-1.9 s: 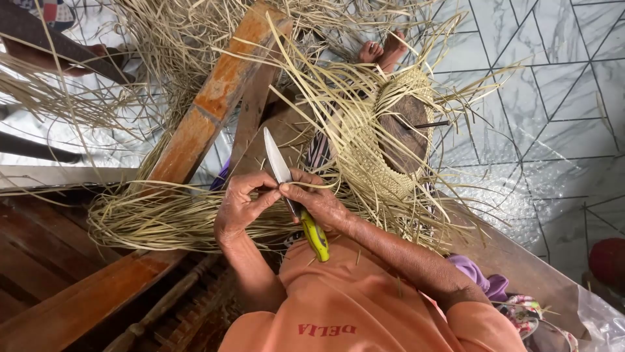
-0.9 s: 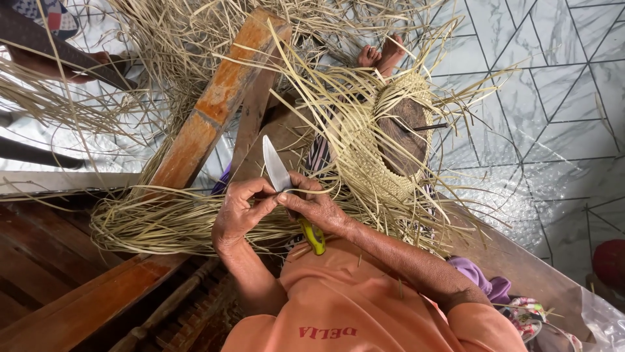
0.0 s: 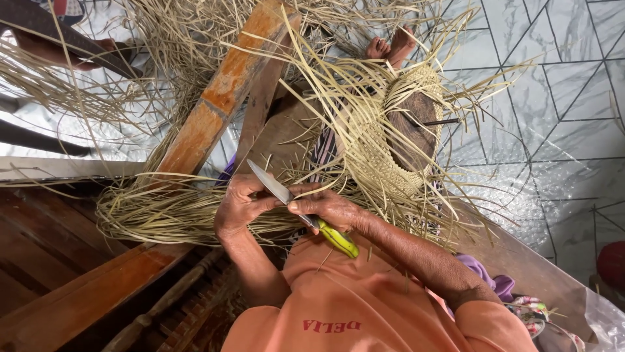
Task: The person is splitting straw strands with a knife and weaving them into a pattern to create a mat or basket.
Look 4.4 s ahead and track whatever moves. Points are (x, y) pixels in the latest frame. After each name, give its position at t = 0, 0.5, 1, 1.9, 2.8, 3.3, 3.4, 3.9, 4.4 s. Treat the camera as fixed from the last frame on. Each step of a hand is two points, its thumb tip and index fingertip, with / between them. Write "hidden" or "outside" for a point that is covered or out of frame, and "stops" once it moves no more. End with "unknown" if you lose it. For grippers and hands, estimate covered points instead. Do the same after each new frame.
knife with yellow-green handle: (305, 211) (312, 239) (546, 272) hidden hidden hidden hidden hidden hidden
partly woven straw basket on a round wooden form: (394, 132) (394, 132) (394, 132) (394, 132) (380, 125) stops
single long straw strand: (320, 189) (272, 174) (270, 175) (265, 177) (223, 173) (212, 167) (202, 164) (249, 163) (253, 162)
left hand: (288, 203)/(278, 200) (228, 158)/(229, 158) (226, 201)/(218, 194) (329, 140)/(333, 144) (314, 142)/(316, 142) (292, 121)/(291, 114) (268, 135)/(268, 131) (349, 135)/(351, 136) (341, 127)/(341, 131)
right hand: (291, 206)/(282, 204) (303, 267)/(295, 241) (552, 259)/(566, 253) (460, 258)/(461, 257) (362, 129)/(372, 129) (345, 88)/(345, 77) (361, 74)/(359, 62) (368, 149)/(371, 152) (368, 132)/(379, 133)

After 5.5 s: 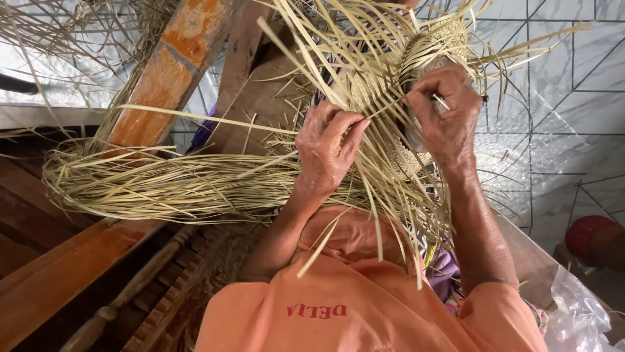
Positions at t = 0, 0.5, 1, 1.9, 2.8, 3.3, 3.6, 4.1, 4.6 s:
partly woven straw basket on a round wooden form: (398, 100) (401, 103) (400, 103) (399, 105) (400, 109) (406, 104) (410, 103) (415, 107) (409, 102)
single long straw strand: (269, 129) (367, 111) (361, 109) (362, 110) (373, 111) (381, 106) (383, 104) (413, 88) (407, 100)
left hand: (364, 117)/(361, 121) (352, 124)/(340, 123) (348, 118)/(345, 135) (348, 123)/(345, 139) (350, 128)/(344, 144) (356, 119)/(349, 139) (358, 122)/(352, 141) (357, 133)/(356, 131) (350, 132)/(348, 130)
right hand: (413, 86)/(415, 92) (510, 37)/(523, 45) (388, 116)/(398, 120) (392, 113)/(390, 110) (433, 93)/(429, 92) (419, 87)/(420, 89) (433, 71)/(426, 75) (499, 20)/(498, 33) (506, 13)/(505, 20)

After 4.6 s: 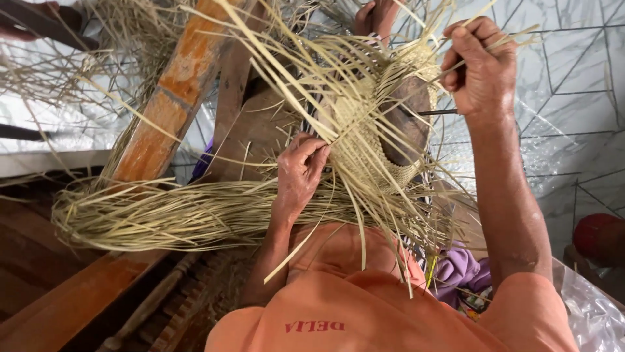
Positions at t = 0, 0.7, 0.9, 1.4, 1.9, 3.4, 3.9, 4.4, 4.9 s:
partly woven straw basket on a round wooden form: (383, 117) (378, 120) (379, 121) (376, 121) stops
single long straw strand: (381, 115) (377, 113) (376, 119) (374, 129) (349, 129) hidden hidden hidden hidden
right hand: (458, 31)/(458, 37) (489, 64)/(464, 72) (460, 100)/(450, 107) (447, 117)/(425, 122) (359, 126)/(354, 125) (353, 128)/(346, 134) stops

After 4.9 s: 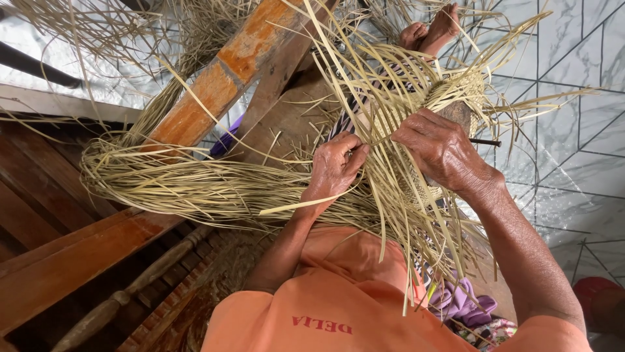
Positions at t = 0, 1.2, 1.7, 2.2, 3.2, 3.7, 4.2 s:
left hand: (367, 147)/(360, 156) (367, 145)/(360, 156) (366, 140)/(362, 155) (368, 145)/(362, 156) (367, 149)/(369, 150) (369, 143)/(370, 151) (369, 148)/(370, 142)
right hand: (404, 136)/(398, 143) (399, 137)/(397, 143) (388, 135)/(383, 139) (398, 144)/(373, 147) (362, 142)/(358, 135) (384, 155)/(375, 150) (368, 135)/(357, 120)

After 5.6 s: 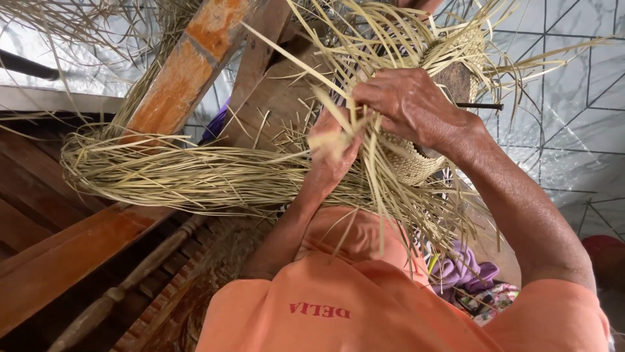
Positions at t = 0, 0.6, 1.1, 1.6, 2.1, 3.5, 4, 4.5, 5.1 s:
left hand: (365, 116)/(359, 116) (362, 115)/(369, 111) (362, 111)/(366, 115) (362, 114)/(368, 111) (367, 112)/(369, 106) (373, 111)/(371, 110) (367, 107)/(373, 111) (375, 111)/(376, 102) (378, 104)/(379, 108)
right hand: (363, 104)/(357, 98) (369, 111)/(375, 113) (377, 110)/(366, 109) (371, 109)/(365, 109) (368, 104)/(369, 95) (371, 103)/(369, 102) (393, 109)/(383, 114) (375, 89)/(384, 89) (384, 106)/(393, 108)

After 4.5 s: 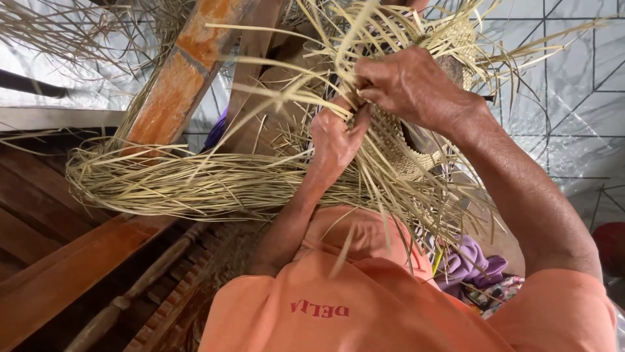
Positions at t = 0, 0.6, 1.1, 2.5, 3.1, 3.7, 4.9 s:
left hand: (366, 110)/(366, 100) (366, 102)/(369, 106) (377, 104)/(376, 97) (373, 101)/(373, 102) (378, 97)/(373, 95) (373, 89)/(375, 93) (379, 102)/(373, 99)
right hand: (364, 87)/(373, 87) (374, 104)/(383, 105) (371, 65)/(386, 82) (582, 71)/(589, 64) (410, 88)/(406, 84) (384, 122)/(397, 122) (394, 91)/(404, 93)

